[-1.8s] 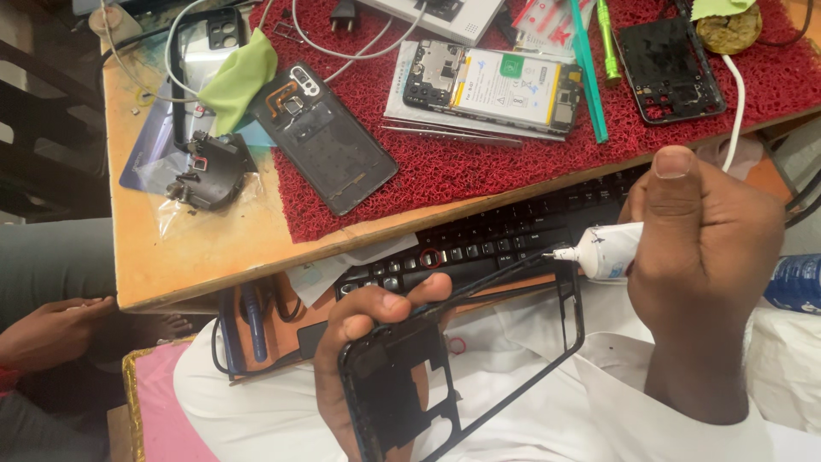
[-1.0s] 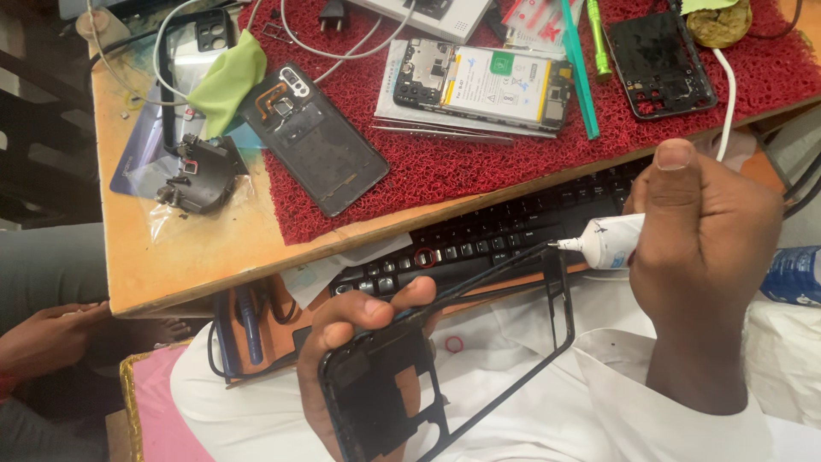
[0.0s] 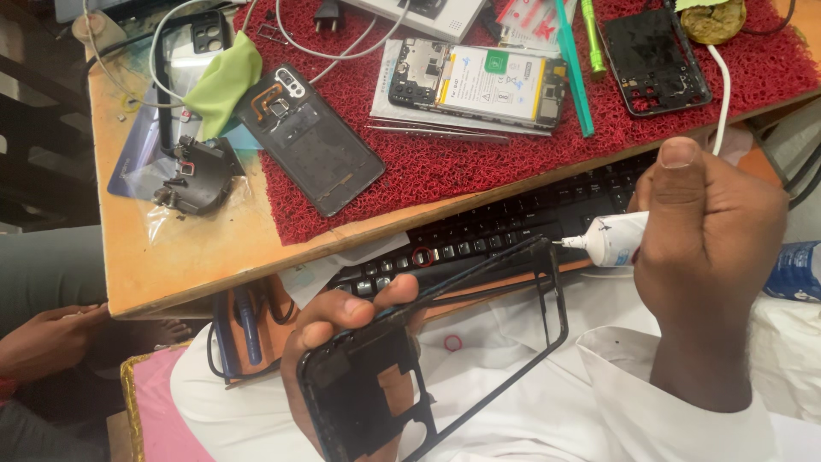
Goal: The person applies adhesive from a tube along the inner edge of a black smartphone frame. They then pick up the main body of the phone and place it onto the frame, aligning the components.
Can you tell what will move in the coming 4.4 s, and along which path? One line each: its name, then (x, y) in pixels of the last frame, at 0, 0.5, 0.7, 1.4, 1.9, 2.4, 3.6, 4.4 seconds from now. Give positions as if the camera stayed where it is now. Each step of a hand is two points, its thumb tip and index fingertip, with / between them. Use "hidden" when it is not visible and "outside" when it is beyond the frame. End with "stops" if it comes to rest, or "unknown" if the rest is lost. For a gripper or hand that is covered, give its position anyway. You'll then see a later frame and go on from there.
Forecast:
black smartphone frame: (432, 354) (429, 355) (426, 354) (419, 354) (415, 352) (409, 347) (393, 340) (378, 334)
white adhesive tube: (627, 240) (628, 248) (628, 249) (622, 253) (620, 258) (616, 259) (601, 265) (596, 274)
left hand: (323, 358)/(321, 339) (324, 371)/(318, 344) (320, 370)/(314, 343) (318, 374)/(309, 337) (312, 377)/(304, 335) (305, 376)/(294, 332) (278, 358)/(271, 322) (272, 345)/(251, 313)
right hand: (676, 143)/(642, 219) (674, 149)/(642, 224) (672, 152)/(641, 226) (661, 160)/(631, 232) (657, 163)/(630, 239) (646, 165)/(627, 239) (623, 176)/(613, 241) (615, 184)/(607, 248)

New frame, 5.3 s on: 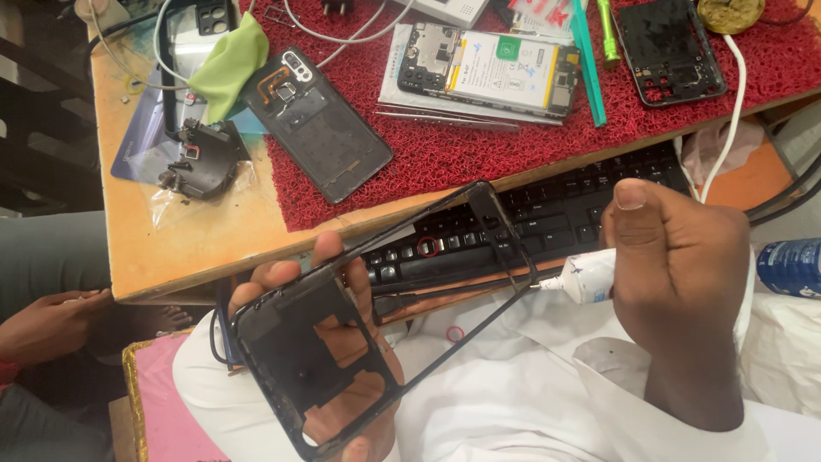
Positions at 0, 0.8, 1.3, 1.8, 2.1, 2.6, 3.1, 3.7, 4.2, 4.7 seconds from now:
black smartphone frame: (385, 320) (405, 305) (383, 279) (411, 249) (464, 289) (478, 360) (430, 358) (426, 281) (391, 237) (381, 255)
white adhesive tube: (602, 276) (598, 285) (645, 267) (502, 333) (553, 324) (561, 363) (504, 352) (492, 278) (494, 208) (433, 153)
left hand: (344, 379)/(254, 292) (371, 405)/(279, 250) (358, 392)/(251, 258) (429, 326)/(311, 261) (363, 348)/(390, 269) (320, 288)/(429, 228) (336, 287)/(400, 248) (301, 248)/(375, 180) (273, 215)/(323, 147) (265, 232)/(308, 165)
right hand: (624, 185)/(613, 246) (618, 191)/(611, 251) (631, 180)/(571, 224) (486, 254)/(442, 272) (518, 245)/(507, 294) (514, 306)/(532, 353) (464, 289)/(481, 339) (466, 206)/(462, 255) (491, 118)/(475, 182) (429, 63)/(457, 140)

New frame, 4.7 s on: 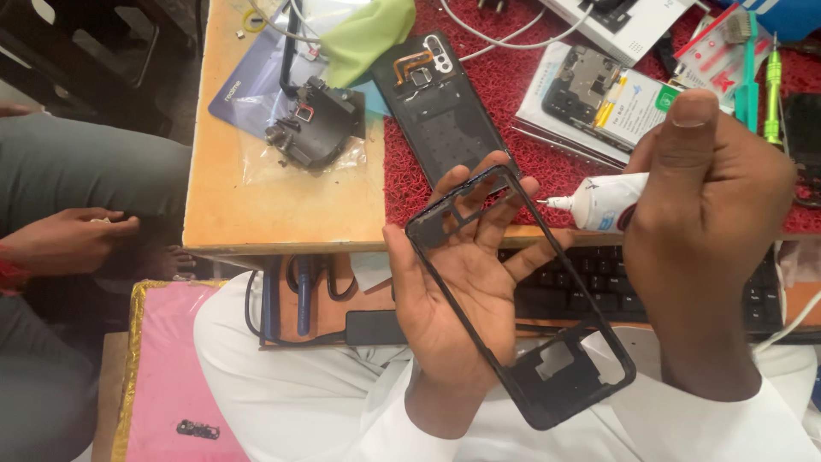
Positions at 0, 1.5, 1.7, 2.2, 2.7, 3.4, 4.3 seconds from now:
black smartphone frame: (520, 295) (524, 312) (524, 314) (521, 314) (520, 313) (516, 310) (509, 307)
white adhesive tube: (621, 203) (619, 216) (620, 220) (624, 233) (627, 246) (632, 259) (636, 275)
left hand: (387, 232)/(462, 174) (394, 246)/(474, 186) (392, 248)/(472, 187) (388, 252)/(468, 188) (386, 254)/(466, 189) (380, 252)/(458, 187) (370, 251)/(446, 185)
right hand: (696, 111)/(638, 193) (677, 118)/(641, 192) (676, 123)/(642, 195) (679, 137)/(651, 198) (686, 149)/(655, 217) (690, 162)/(658, 228) (691, 184)/(660, 243)

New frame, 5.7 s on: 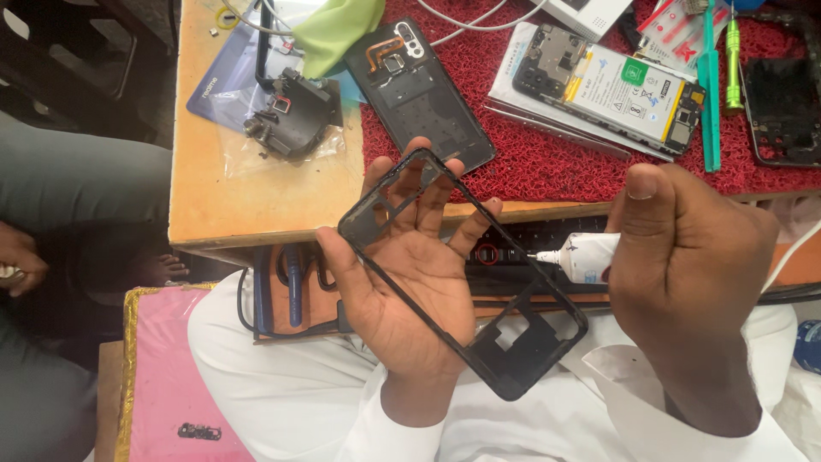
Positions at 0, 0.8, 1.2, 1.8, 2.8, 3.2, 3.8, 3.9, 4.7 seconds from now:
black smartphone frame: (463, 272) (452, 269) (447, 270) (435, 267) (423, 262) (423, 261) (425, 263) (422, 261) (513, 333)
white adhesive tube: (603, 258) (609, 273) (612, 279) (615, 287) (623, 298) (626, 306) (619, 316) (612, 314) (655, 224)
left hand: (319, 237)/(384, 162) (309, 237)/(371, 165) (303, 239)/(364, 165) (290, 240)/(350, 167) (276, 241)/(334, 164) (276, 240)/(334, 163) (281, 241)/(339, 169) (276, 241)/(334, 168) (349, 254)/(437, 183)
right hand: (638, 166)/(621, 231) (639, 184)/(629, 246) (642, 187)/(631, 247) (640, 199)/(631, 257) (649, 211)/(641, 268) (648, 219)/(642, 273) (642, 230)/(635, 286) (645, 236)/(632, 288) (749, 132)/(678, 210)

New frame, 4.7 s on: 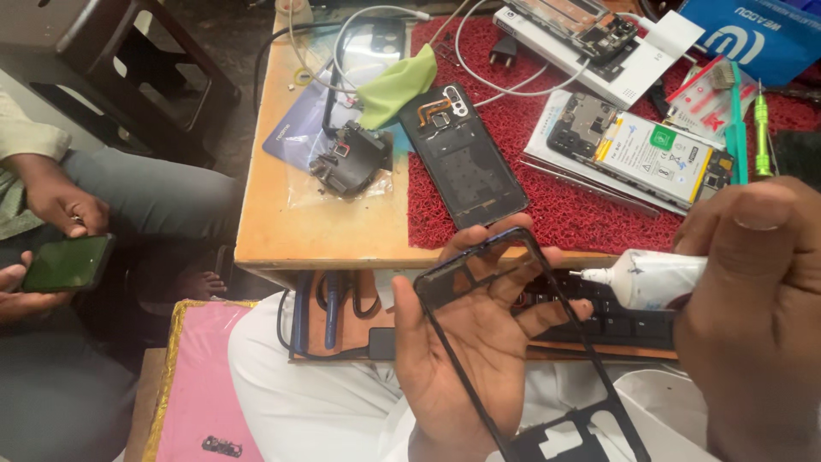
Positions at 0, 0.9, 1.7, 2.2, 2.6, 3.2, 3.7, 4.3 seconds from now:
black smartphone frame: (536, 368) (542, 374) (556, 386) (557, 378) (554, 378) (502, 341) (465, 322) (474, 327)
white adhesive tube: (672, 281) (659, 273) (605, 283) (563, 289) (555, 296) (654, 415) (600, 455) (596, 416)
left hand: (393, 282)/(476, 228) (405, 287)/(494, 233) (455, 278)/(555, 244) (458, 271)/(554, 245) (467, 268)/(551, 245) (391, 266)/(461, 225) (350, 267)/(411, 219) (356, 266)/(420, 218)
right hand: (753, 207)/(696, 270) (726, 185)/(683, 255) (647, 193)/(637, 253) (587, 201)/(597, 252) (574, 204)/(585, 250) (705, 337)/(691, 372) (628, 406)/(630, 435) (613, 345)/(619, 390)

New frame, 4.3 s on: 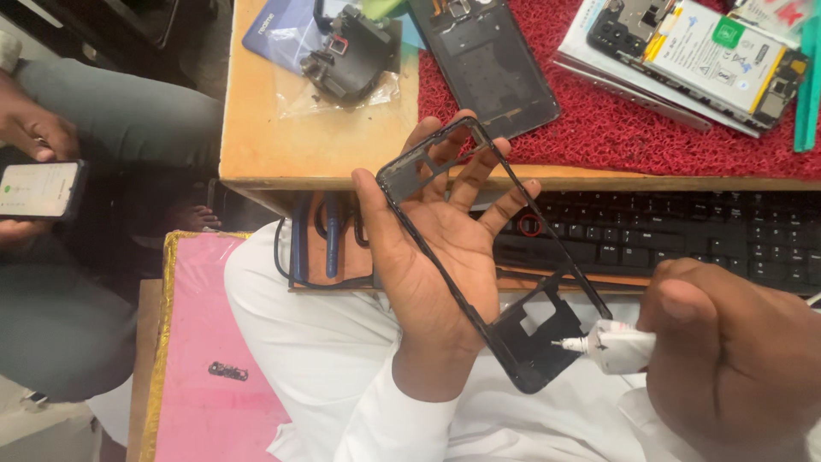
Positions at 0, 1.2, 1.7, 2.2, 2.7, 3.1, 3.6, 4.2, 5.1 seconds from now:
black smartphone frame: (494, 253) (564, 293) (505, 275) (287, 234) (305, 233) (325, 229) (364, 232) (482, 253) (753, 309)
white adhesive tube: (629, 348) (585, 192) outside outside outside stops
black phone back cover with orange flex cable: (484, 58) (484, 58) (484, 58) (484, 58) (484, 58) (464, 30) (497, 76) (508, 103) (508, 103)
left hand: (356, 182)/(432, 125) (450, 173)/(563, 138) (366, 172)/(469, 130) (132, 224)/(181, 146) (154, 221)/(200, 143) (172, 221)/(213, 141) (206, 213)/(256, 130) (302, 221)/(351, 143) (465, 277)/(510, 193)
right hand: (656, 272)/(651, 321) (629, 63)/(631, 140) outside/(730, 1) outside outside (429, 95)/outside (490, 139)/outside (493, 393)/(557, 195) (642, 388)/(740, 159)

